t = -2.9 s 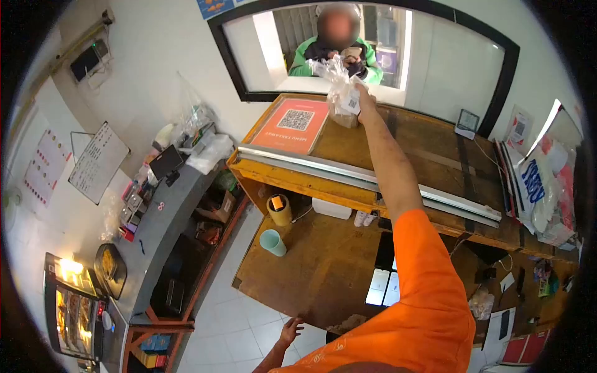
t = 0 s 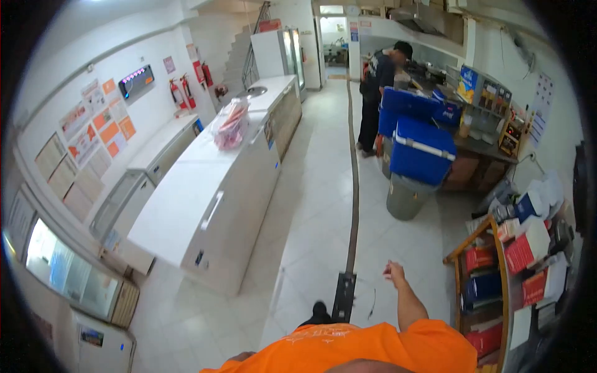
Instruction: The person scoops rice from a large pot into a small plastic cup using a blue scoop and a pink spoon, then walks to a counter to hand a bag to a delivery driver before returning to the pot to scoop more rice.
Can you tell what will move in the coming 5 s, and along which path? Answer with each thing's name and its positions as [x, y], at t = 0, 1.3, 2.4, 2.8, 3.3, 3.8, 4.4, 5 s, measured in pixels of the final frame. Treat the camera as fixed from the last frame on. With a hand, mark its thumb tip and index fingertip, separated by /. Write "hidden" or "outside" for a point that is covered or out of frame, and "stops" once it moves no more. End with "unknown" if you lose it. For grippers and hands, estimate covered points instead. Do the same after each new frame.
small white plastic-wrapped cup: hidden hidden [391, 80] [385, 68] [388, 71] stops
pink rice spoon: hidden hidden [384, 83] [384, 83] [384, 84] [394, 85] stops
left hand: [260, 340]/[258, 344] [309, 125]/[308, 129] [364, 68]/[365, 69] [385, 66]/[387, 69] [387, 68]/[389, 72] stops
right hand: [388, 264]/[386, 268] [345, 123]/[346, 125] [388, 80]/[392, 80] [387, 63]/[389, 65] [385, 83]/[386, 85] [391, 85]/[391, 86] [393, 84]/[393, 85] [397, 84]/[398, 85]

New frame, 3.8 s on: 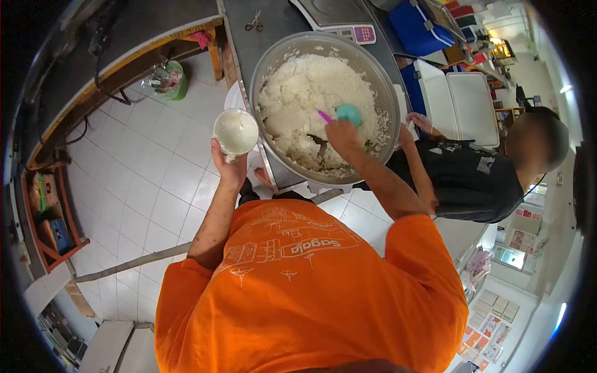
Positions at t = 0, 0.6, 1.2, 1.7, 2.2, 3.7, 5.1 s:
small white plastic-wrapped cup: [235, 132] [229, 148] [285, 137] [287, 139] [284, 137] [325, 108] [316, 116]
pink rice spoon: [326, 118] [327, 107] [333, 108] [333, 156] [321, 153] [366, 86] [338, 110]
left hand: [209, 141]/[230, 122] [208, 160]/[220, 140] [298, 153]/[267, 123] [305, 154]/[270, 125] [296, 153]/[267, 122] [311, 93]/[332, 99] [306, 101]/[323, 105]
right hand: [336, 130]/[339, 131] [339, 122]/[341, 124] [347, 106]/[346, 104] [338, 159]/[343, 159] [326, 158]/[328, 162] [379, 109]/[377, 99] [349, 124]/[343, 132]

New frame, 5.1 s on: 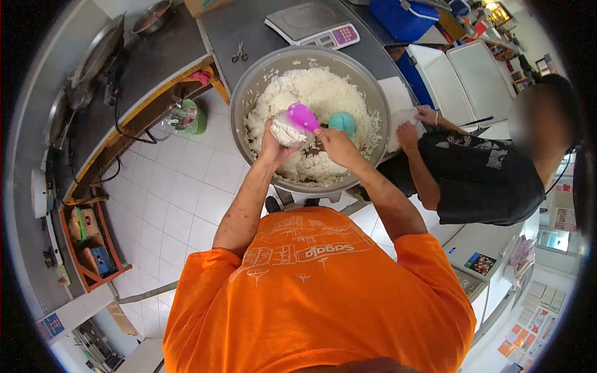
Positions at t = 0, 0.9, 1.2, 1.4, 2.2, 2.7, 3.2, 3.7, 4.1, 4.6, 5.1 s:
small white plastic-wrapped cup: [288, 130] [257, 124] [256, 128] [266, 129] [287, 128] [286, 132] [273, 123] [332, 116] [416, 95] [416, 74] [232, 149]
pink rice spoon: [304, 118] [312, 153] [312, 161] [326, 126] [300, 122] [296, 119] [315, 139] [319, 167] stops
left hand: [274, 118]/[294, 118] [235, 117]/[255, 113] [236, 124]/[254, 116] [248, 121]/[262, 115] [274, 116]/[291, 113] [273, 123]/[286, 122] [254, 115]/[272, 111] [302, 110]/[291, 101] [278, 135]/[282, 136] [268, 128]/[274, 127] [207, 151]/[229, 134]
right hand: [318, 130]/[320, 139] [321, 151]/[326, 148] [327, 160]/[330, 157] [337, 138]/[338, 137] [311, 139]/[314, 152] [310, 134]/[313, 144] [329, 153]/[333, 159] [344, 111]/[327, 104] [413, 92]/[422, 93] [421, 75]/[421, 70] [335, 123]/[341, 126]

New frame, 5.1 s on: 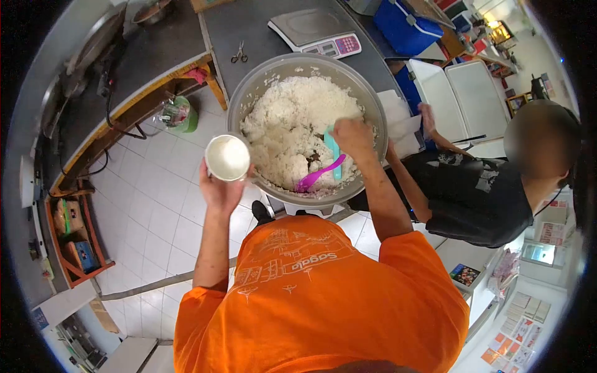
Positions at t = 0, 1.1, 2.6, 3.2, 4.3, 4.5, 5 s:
small white plastic-wrapped cup: [228, 158] [213, 171] [277, 140] [292, 143] [288, 151] [287, 152] [282, 146]
pink rice spoon: [312, 178] [351, 134] [317, 130] [302, 128] [298, 143] [303, 131] [287, 147]
light blue plastic scoop: [333, 141] [303, 118] stops
left hand: [201, 158]/[225, 142] [190, 175]/[208, 161] [270, 121]/[278, 124] [276, 133]/[299, 132] [272, 139]/[293, 135] [273, 136]/[293, 138] [264, 135]/[283, 131]
right hand: [333, 137]/[338, 140] [361, 131]/[366, 132] [317, 136]/[318, 135] [332, 139]/[328, 127] [313, 163]/[316, 164] [324, 146]/[327, 164] [297, 168]/[300, 177]

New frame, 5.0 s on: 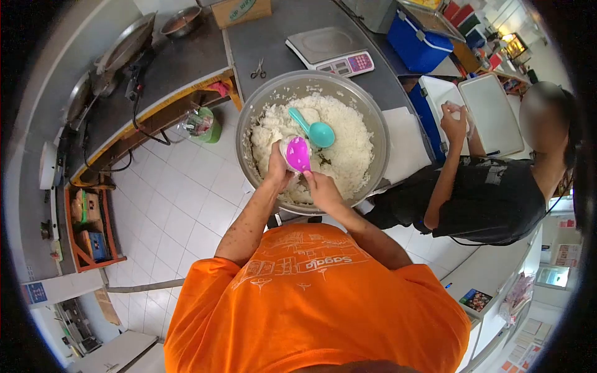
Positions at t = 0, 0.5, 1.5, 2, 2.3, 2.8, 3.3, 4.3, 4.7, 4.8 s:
small white plastic-wrapped cup: [292, 153] [287, 155] [404, 140] [352, 119] [244, 138] [229, 166] [251, 173] stops
pink rice spoon: [298, 156] [299, 146] [319, 184] [319, 184] [319, 184] [328, 171] [347, 175] [321, 163] [313, 185] [335, 154]
left hand: [275, 142]/[293, 140] [271, 141]/[289, 141] [278, 156]/[270, 151] [303, 132]/[315, 131] [227, 130]/[254, 124] [214, 178]/[220, 154] [255, 185]/[244, 160] [251, 188]/[240, 163] [250, 180]/[237, 159] [253, 184]/[239, 162]
right hand: [304, 173]/[307, 184] [316, 157]/[319, 168] [396, 141]/[405, 136] [370, 115]/[357, 99] [320, 152]/[323, 149] [336, 162]/[340, 161] [354, 169]/[361, 167] [334, 166]/[337, 166] [319, 182]/[321, 182] [344, 157]/[345, 156]

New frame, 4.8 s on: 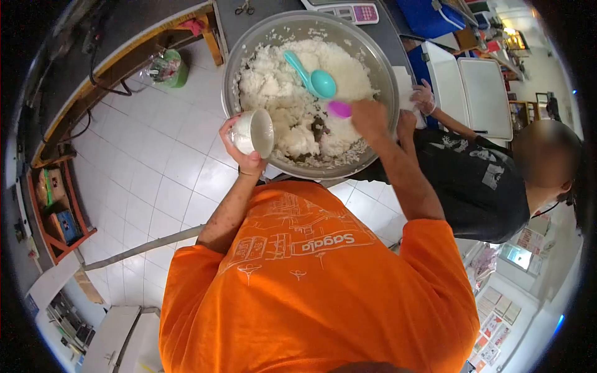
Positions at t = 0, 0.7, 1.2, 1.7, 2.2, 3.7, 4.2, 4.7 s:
small white plastic-wrapped cup: [253, 133] [248, 135] [246, 131] [244, 129] [245, 127] [247, 132] [253, 133] [284, 96]
pink rice spoon: [340, 109] [304, 129] [278, 135] [289, 114] [285, 124] [282, 121] [291, 127] [336, 97]
left hand: [260, 151]/[233, 118] [255, 155]/[229, 120] [249, 143]/[221, 114] [247, 146]/[220, 118] [251, 145]/[219, 124] [251, 143]/[225, 123] [258, 147]/[235, 121] [282, 82]/[283, 75]
right hand: [351, 115]/[352, 114] [324, 133]/[326, 131] [293, 131]/[295, 131] [305, 123]/[307, 126] [308, 122]/[309, 123] [291, 127]/[293, 121] [292, 137]/[291, 133] [348, 103]/[344, 102]

